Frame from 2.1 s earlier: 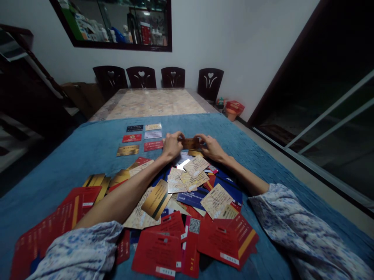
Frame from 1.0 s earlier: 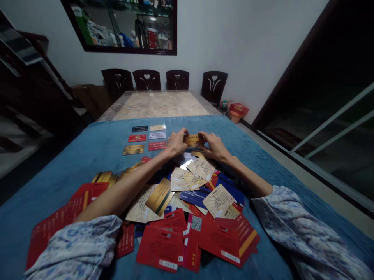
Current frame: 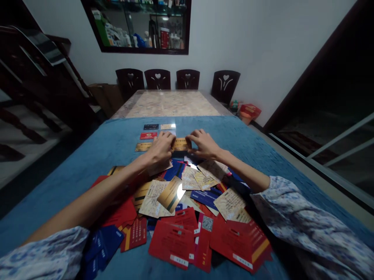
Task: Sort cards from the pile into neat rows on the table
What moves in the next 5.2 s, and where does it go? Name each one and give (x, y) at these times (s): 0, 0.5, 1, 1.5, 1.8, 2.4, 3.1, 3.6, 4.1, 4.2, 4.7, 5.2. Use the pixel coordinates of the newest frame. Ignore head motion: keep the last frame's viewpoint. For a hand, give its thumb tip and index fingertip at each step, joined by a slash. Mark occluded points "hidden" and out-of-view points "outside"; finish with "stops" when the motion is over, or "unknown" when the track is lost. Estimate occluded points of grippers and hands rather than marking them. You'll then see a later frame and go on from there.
gold card: (181, 145) (157, 144) (146, 146) stops
cream patterned card: (167, 166) (167, 166) (167, 166) (167, 166) (167, 166) (167, 166) (167, 166) (158, 168) (158, 167) (158, 167) (158, 160) (157, 159)
left hand: (170, 151)/(176, 142) (146, 151)/(154, 142) (136, 154)/(143, 149) (135, 154)/(142, 151) (135, 154)/(142, 150) (137, 153)/(143, 148) (138, 155)/(142, 152) (153, 168)/(153, 168) (158, 174)/(155, 172) (158, 173)/(155, 172) (154, 162)/(155, 166) (149, 158)/(158, 154)
right hand: (189, 151)/(185, 141) (165, 151)/(164, 143) (153, 153)/(154, 148) (152, 153)/(154, 149) (153, 154)/(153, 147) (152, 151)/(153, 147) (163, 154)/(158, 149) (167, 168)/(163, 160) (166, 170)/(165, 166) (166, 170)/(164, 166) (166, 157)/(165, 159) (171, 156)/(163, 150)

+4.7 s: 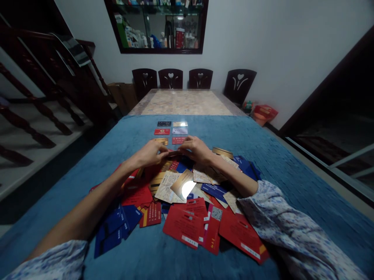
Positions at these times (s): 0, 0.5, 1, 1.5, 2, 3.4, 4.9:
cream patterned card: (173, 152) (172, 152) (174, 151) (175, 148) (179, 141) (181, 122) (180, 124)
left hand: (168, 154)/(168, 158) (163, 151)/(171, 148) (164, 151)/(169, 149) (167, 153)/(171, 146) (171, 147)/(174, 141) (176, 128)/(176, 126) unknown
right hand: (179, 151)/(177, 153) (183, 151)/(176, 145) (184, 153)/(175, 145) (183, 153)/(177, 140) (185, 147)/(183, 136) (187, 127)/(186, 125) (186, 127)/(185, 126)

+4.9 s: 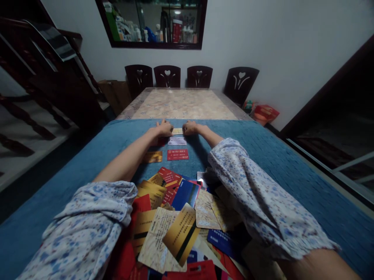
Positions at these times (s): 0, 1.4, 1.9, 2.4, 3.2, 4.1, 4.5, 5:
blue card: (186, 194) (186, 194) (186, 194) (189, 188) (189, 181) (192, 184) (190, 179) (187, 173)
right hand: (184, 135)/(183, 132) (190, 170)/(184, 171) (187, 191)/(180, 191) (192, 186)/(186, 179) (192, 181)/(191, 172) (199, 186)/(193, 182) (199, 175)/(192, 176) (197, 169)/(190, 164)

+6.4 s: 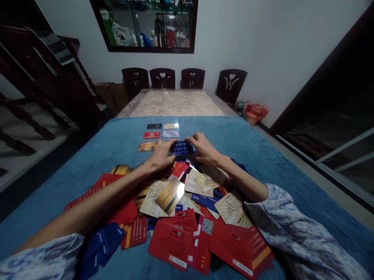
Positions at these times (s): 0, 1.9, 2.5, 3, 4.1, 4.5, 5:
blue card: (181, 148) (187, 124) stops
left hand: (173, 155)/(178, 141) (183, 130)/(184, 126) (182, 130)/(185, 128) (184, 131)/(187, 130) (204, 155)/(209, 154) stops
right hand: (191, 155)/(184, 142) (194, 128)/(190, 124) (193, 129)/(190, 126) (197, 128)/(193, 124) (219, 159)/(214, 154) (220, 162)/(213, 156) (220, 157)/(214, 158)

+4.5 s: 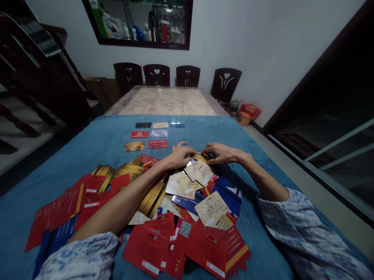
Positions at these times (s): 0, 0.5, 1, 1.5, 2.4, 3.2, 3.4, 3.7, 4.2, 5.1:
gold card with dark stripe: (200, 157) (199, 155) (196, 152) (193, 149) (197, 143) (194, 147) (192, 146) (189, 148) (189, 147) (181, 146)
left hand: (190, 159)/(197, 157) (191, 157)/(196, 155) (187, 150)/(192, 150) (183, 149)/(188, 149) (185, 150)/(188, 150) (187, 150)/(192, 148) (183, 149)/(190, 141) (180, 149)/(187, 145) (180, 149)/(186, 140) (172, 151)/(176, 141)
right hand: (206, 163)/(201, 157) (206, 159)/(201, 160) (203, 152)/(199, 155) (204, 147)/(197, 146) (203, 141)/(201, 140) (197, 145)/(193, 143) (199, 146)/(195, 144) (200, 151)/(194, 145) (199, 153)/(192, 142) (187, 152)/(185, 140)

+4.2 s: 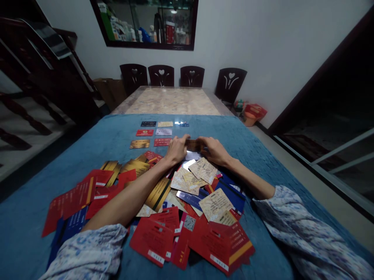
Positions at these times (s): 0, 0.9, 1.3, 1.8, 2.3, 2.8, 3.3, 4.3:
gold card with dark stripe: (193, 145) (184, 144) (171, 145) (151, 144) (138, 144) stops
left hand: (184, 147)/(190, 138) (176, 149)/(181, 139) (161, 151)/(168, 142) (141, 150)/(149, 141) (132, 151)/(138, 143) (131, 150)/(136, 147) (130, 150)/(135, 149) (135, 152)/(141, 147)
right hand: (203, 151)/(196, 141) (191, 150)/(189, 138) (177, 151)/(177, 140) (159, 151)/(160, 142) (147, 150)/(149, 144) (146, 149)/(149, 145) (146, 148)/(149, 145) (168, 148)/(164, 144)

